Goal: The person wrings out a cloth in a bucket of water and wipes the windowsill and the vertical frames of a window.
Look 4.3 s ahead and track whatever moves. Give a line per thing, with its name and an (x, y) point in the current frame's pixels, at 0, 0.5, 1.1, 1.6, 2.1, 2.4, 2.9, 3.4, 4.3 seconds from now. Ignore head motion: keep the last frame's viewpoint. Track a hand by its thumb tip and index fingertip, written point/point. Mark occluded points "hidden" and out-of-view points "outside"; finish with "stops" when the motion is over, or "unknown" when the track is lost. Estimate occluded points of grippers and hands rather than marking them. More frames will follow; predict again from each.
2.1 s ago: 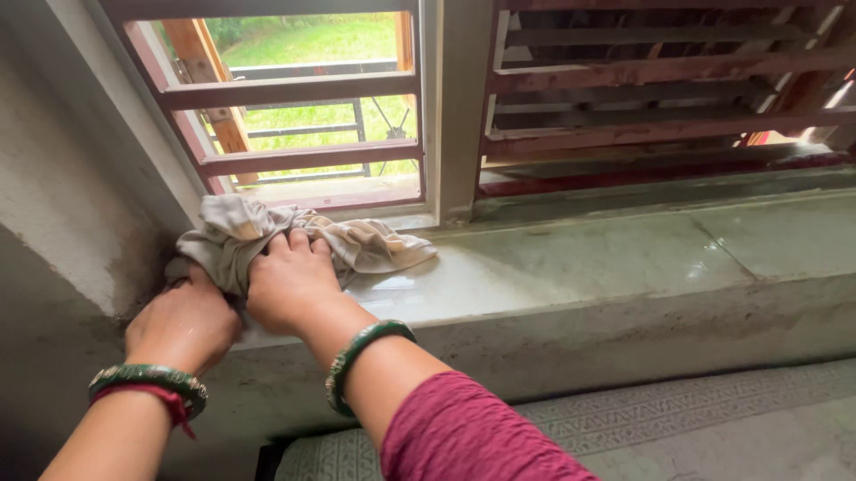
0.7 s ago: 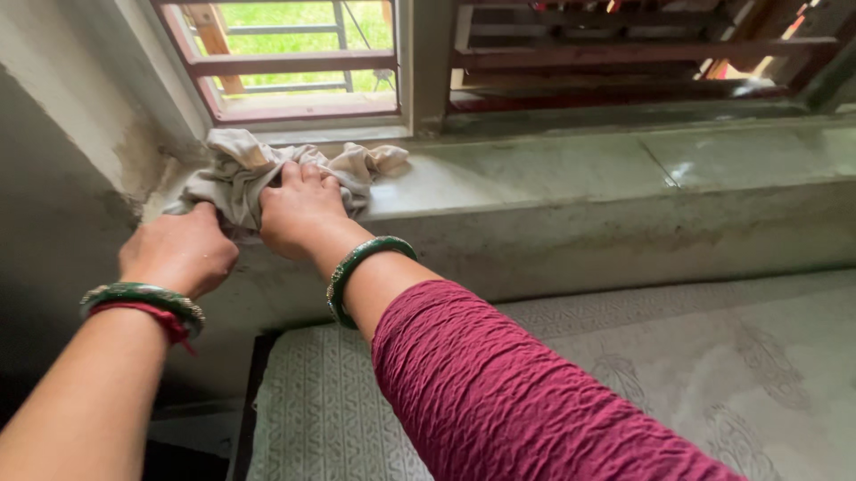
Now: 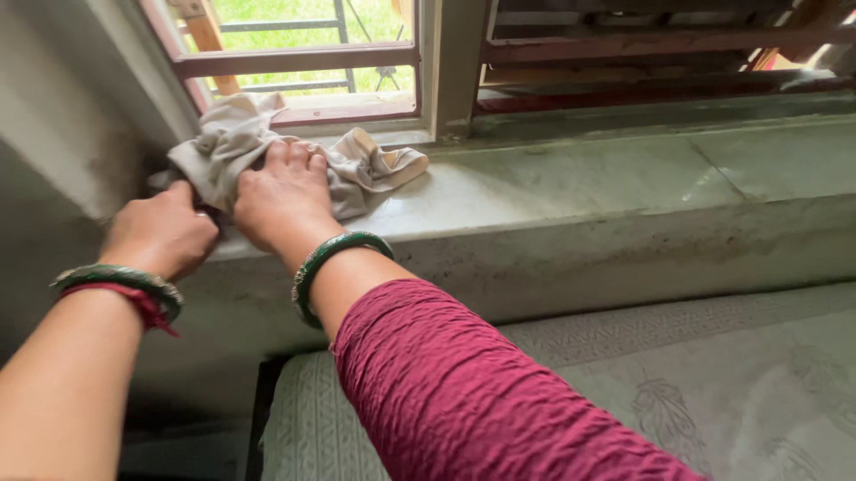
grey-beige cloth: (267, 155) (273, 170) (266, 167) (355, 185) (565, 154) (617, 147) (451, 160) (275, 169) (489, 150)
left hand: (194, 220)/(190, 205) (194, 235)/(191, 223) (197, 243)/(190, 227) (327, 273)/(286, 245) (573, 219)/(516, 179) (622, 217)/(569, 161) (422, 260)/(362, 158) (254, 295)/(198, 245) (502, 235)/(457, 201)
right hand: (250, 198)/(257, 186) (249, 217)/(260, 199) (247, 214)/(252, 194) (354, 241)/(354, 216) (557, 201)/(559, 178) (602, 190)/(613, 166) (430, 214)/(442, 188) (234, 245)/(258, 202) (479, 200)/(483, 162)

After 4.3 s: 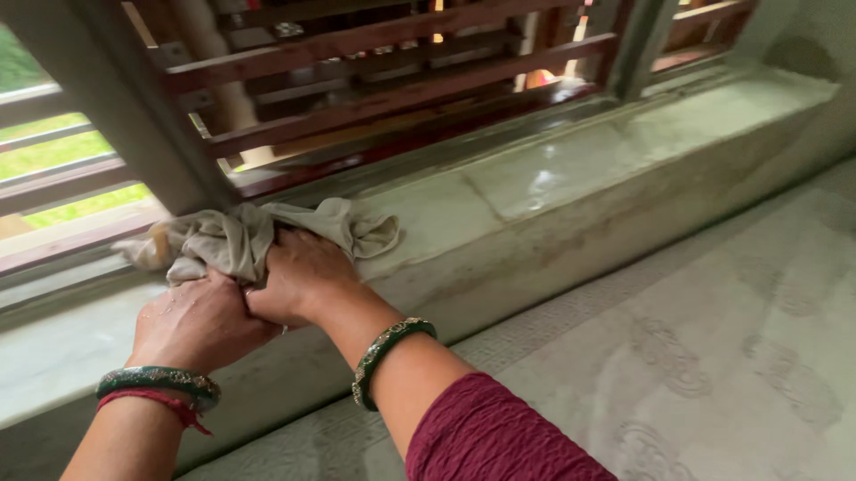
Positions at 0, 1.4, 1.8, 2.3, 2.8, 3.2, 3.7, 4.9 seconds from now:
grey-beige cloth: (254, 238) (28, 320) (24, 315) hidden hidden hidden hidden hidden
left hand: (281, 322)/(236, 296) (7, 431)/outside outside unknown
right hand: (250, 293)/(265, 245) outside/(29, 339) outside unknown

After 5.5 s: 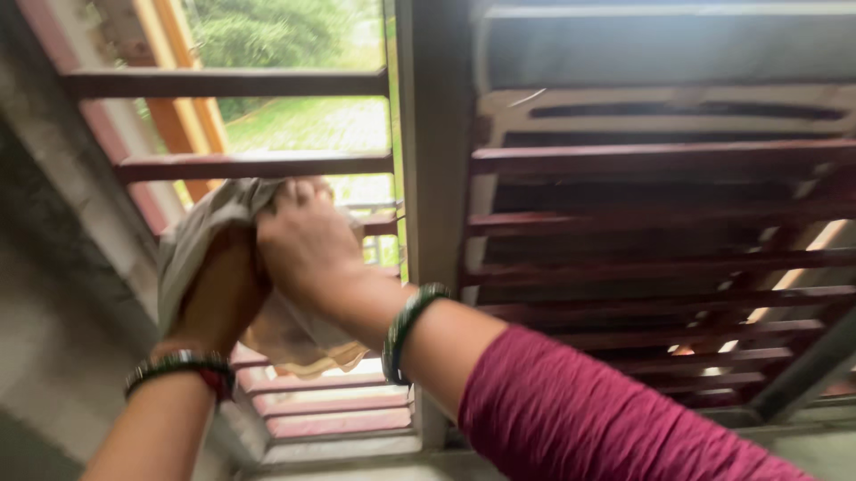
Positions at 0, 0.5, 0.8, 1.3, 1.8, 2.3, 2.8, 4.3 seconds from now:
grey-beige cloth: (254, 261) (239, 267) (262, 251) (270, 316) (264, 321) (310, 300) (306, 334) (300, 338)
left hand: (273, 261)/(254, 215) (240, 240)/(238, 206) (268, 255)/(268, 236) (265, 307)/(264, 297) (259, 263)/(266, 261) (323, 276)/(322, 258) (304, 367)/(303, 343) (308, 332)/(303, 293)
right hand: (273, 242)/(271, 215) (265, 249)/(257, 211) (289, 242)/(293, 217) (318, 296)/(316, 278) (280, 282)/(282, 272) (340, 286)/(345, 254) (333, 352)/(323, 330) (328, 328)/(322, 296)

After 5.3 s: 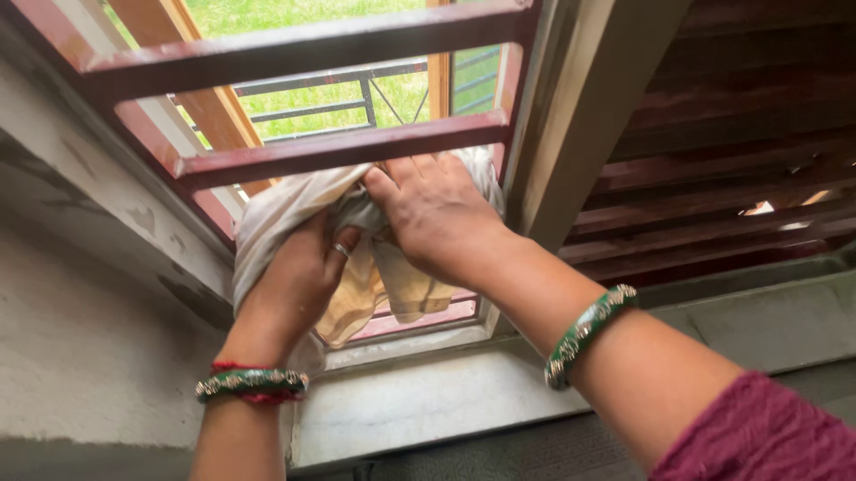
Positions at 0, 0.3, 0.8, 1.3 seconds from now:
grey-beige cloth: (348, 227) (355, 226) (357, 224) (362, 213)
left hand: (359, 229)/(346, 185) (363, 231)/(350, 192) (376, 236)/(372, 189) (373, 253)/(380, 173)
right hand: (391, 217)/(372, 170) (409, 217)/(381, 173) (406, 216)/(391, 172) (402, 196)/(395, 162)

